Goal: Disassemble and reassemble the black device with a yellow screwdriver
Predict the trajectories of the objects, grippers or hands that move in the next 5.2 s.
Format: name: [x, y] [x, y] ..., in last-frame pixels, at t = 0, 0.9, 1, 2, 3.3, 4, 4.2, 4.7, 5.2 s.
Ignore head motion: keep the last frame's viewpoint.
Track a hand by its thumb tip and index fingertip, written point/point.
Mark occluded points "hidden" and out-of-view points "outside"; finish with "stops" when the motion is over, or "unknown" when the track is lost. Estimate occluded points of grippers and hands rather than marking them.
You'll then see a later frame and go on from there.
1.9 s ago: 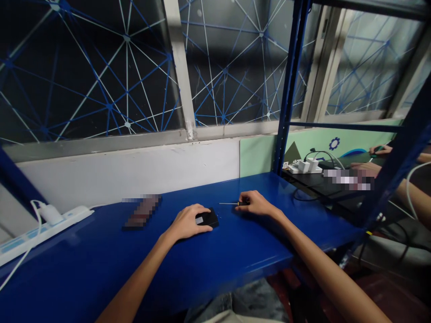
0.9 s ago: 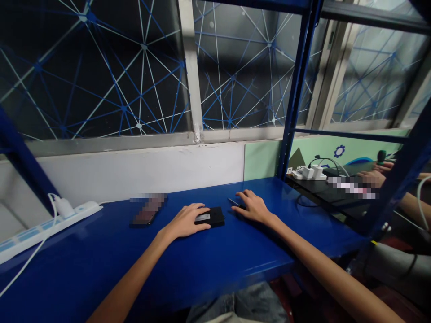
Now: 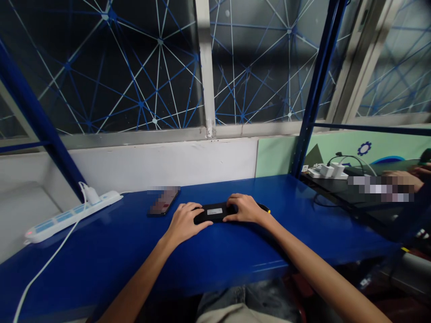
black device casing: [215, 213] [215, 215] [215, 215] [215, 216] [214, 210] [214, 204] stops
left hand: [212, 222]/[207, 213] [213, 227]/[201, 220] [213, 227]/[203, 218] [214, 229]/[206, 215] [210, 215]/[205, 211] [204, 207]/[204, 204] stops
right hand: [224, 221]/[228, 208] [224, 228]/[229, 214] [225, 228]/[229, 215] [226, 234]/[225, 212] [223, 218]/[224, 208] [224, 208]/[225, 207] stops

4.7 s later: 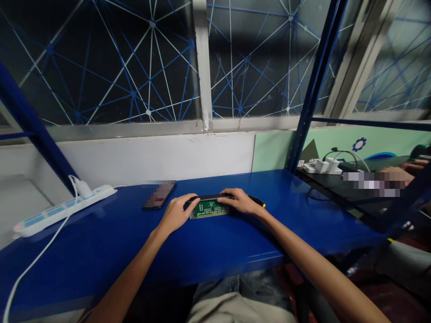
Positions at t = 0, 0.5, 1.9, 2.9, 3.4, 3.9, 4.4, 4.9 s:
green circuit board on metal plate: [209, 209] [211, 209] [212, 212] [220, 224] [218, 223] stops
left hand: [199, 200]/[200, 198] [198, 200]/[198, 200] [198, 200]/[198, 204] [207, 215]/[205, 220] [204, 213]/[204, 219] [203, 209]/[203, 214] [203, 209]/[204, 214] [204, 215]/[202, 215]
right hand: [219, 200]/[219, 200] [218, 199]/[220, 201] [219, 200]/[220, 203] [225, 214]/[236, 215] [221, 212]/[233, 215] [219, 208]/[232, 211] [218, 208]/[228, 212] [220, 207]/[223, 208]

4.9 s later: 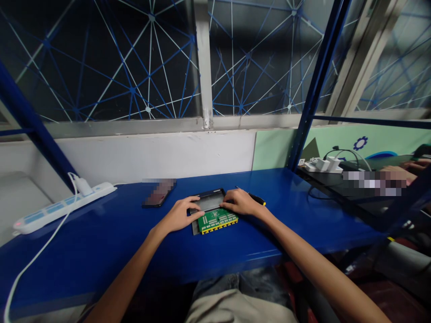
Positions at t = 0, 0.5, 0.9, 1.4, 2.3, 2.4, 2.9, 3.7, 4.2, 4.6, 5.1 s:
yellow and black screwdriver: [255, 197] [255, 197] [255, 197] [255, 197] [255, 197] [255, 197] [246, 192] [238, 175] [222, 167] [231, 170] [229, 175]
left hand: [204, 213]/[202, 213] [202, 211]/[201, 213] [200, 208]/[199, 211] [200, 207]/[200, 211] [200, 206]/[201, 210] [201, 206]/[201, 211] [199, 206]/[201, 211] [201, 199]/[202, 200] [214, 184]/[215, 175] [208, 186]/[210, 180] [220, 196]/[223, 194]
right hand: [220, 206]/[223, 207] [226, 194]/[226, 193] [225, 199]/[226, 200] [223, 201]/[226, 204] [223, 199]/[224, 200] [225, 196]/[225, 197] [241, 195]/[247, 185] [239, 178]/[237, 178] [222, 171]/[225, 168] [222, 175]/[225, 172] [221, 175]/[225, 178]

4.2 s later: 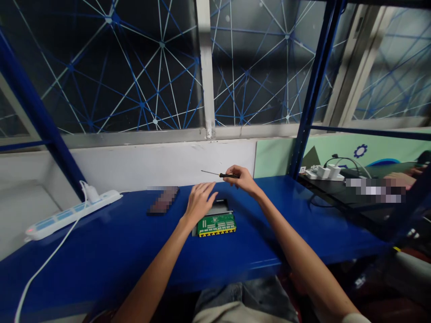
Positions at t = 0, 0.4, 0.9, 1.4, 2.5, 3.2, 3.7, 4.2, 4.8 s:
yellow and black screwdriver: [224, 176] [230, 179] [228, 183] [226, 187] [226, 188] stops
black device casing: [217, 205] [217, 205] [209, 206] [208, 208] stops
left hand: [217, 191]/[218, 183] [211, 194]/[213, 187] [223, 203]/[226, 201] [225, 210]/[228, 208] [227, 210]/[231, 208] stops
right hand: [225, 179]/[227, 176] [224, 183]/[227, 180] [223, 183]/[227, 186] [220, 186]/[228, 191] [220, 187]/[232, 192] [223, 189]/[223, 189] [218, 191]/[220, 186] stops

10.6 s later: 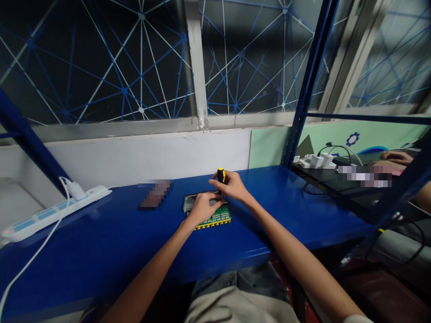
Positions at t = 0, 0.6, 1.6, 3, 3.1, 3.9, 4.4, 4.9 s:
yellow and black screwdriver: [221, 180] [221, 180] [224, 177] [243, 167] [234, 171] [209, 189] stops
left hand: [222, 201]/[225, 201] [223, 202]/[226, 202] [222, 206]/[227, 203] [225, 192]/[228, 191] [219, 192]/[223, 192] [212, 213]/[214, 212] stops
right hand: [210, 182]/[212, 181] [210, 182]/[212, 182] [215, 174]/[217, 179] [236, 159]/[239, 172] [226, 164]/[231, 177] [198, 192]/[214, 197] [199, 192]/[215, 197] [199, 195]/[204, 198]

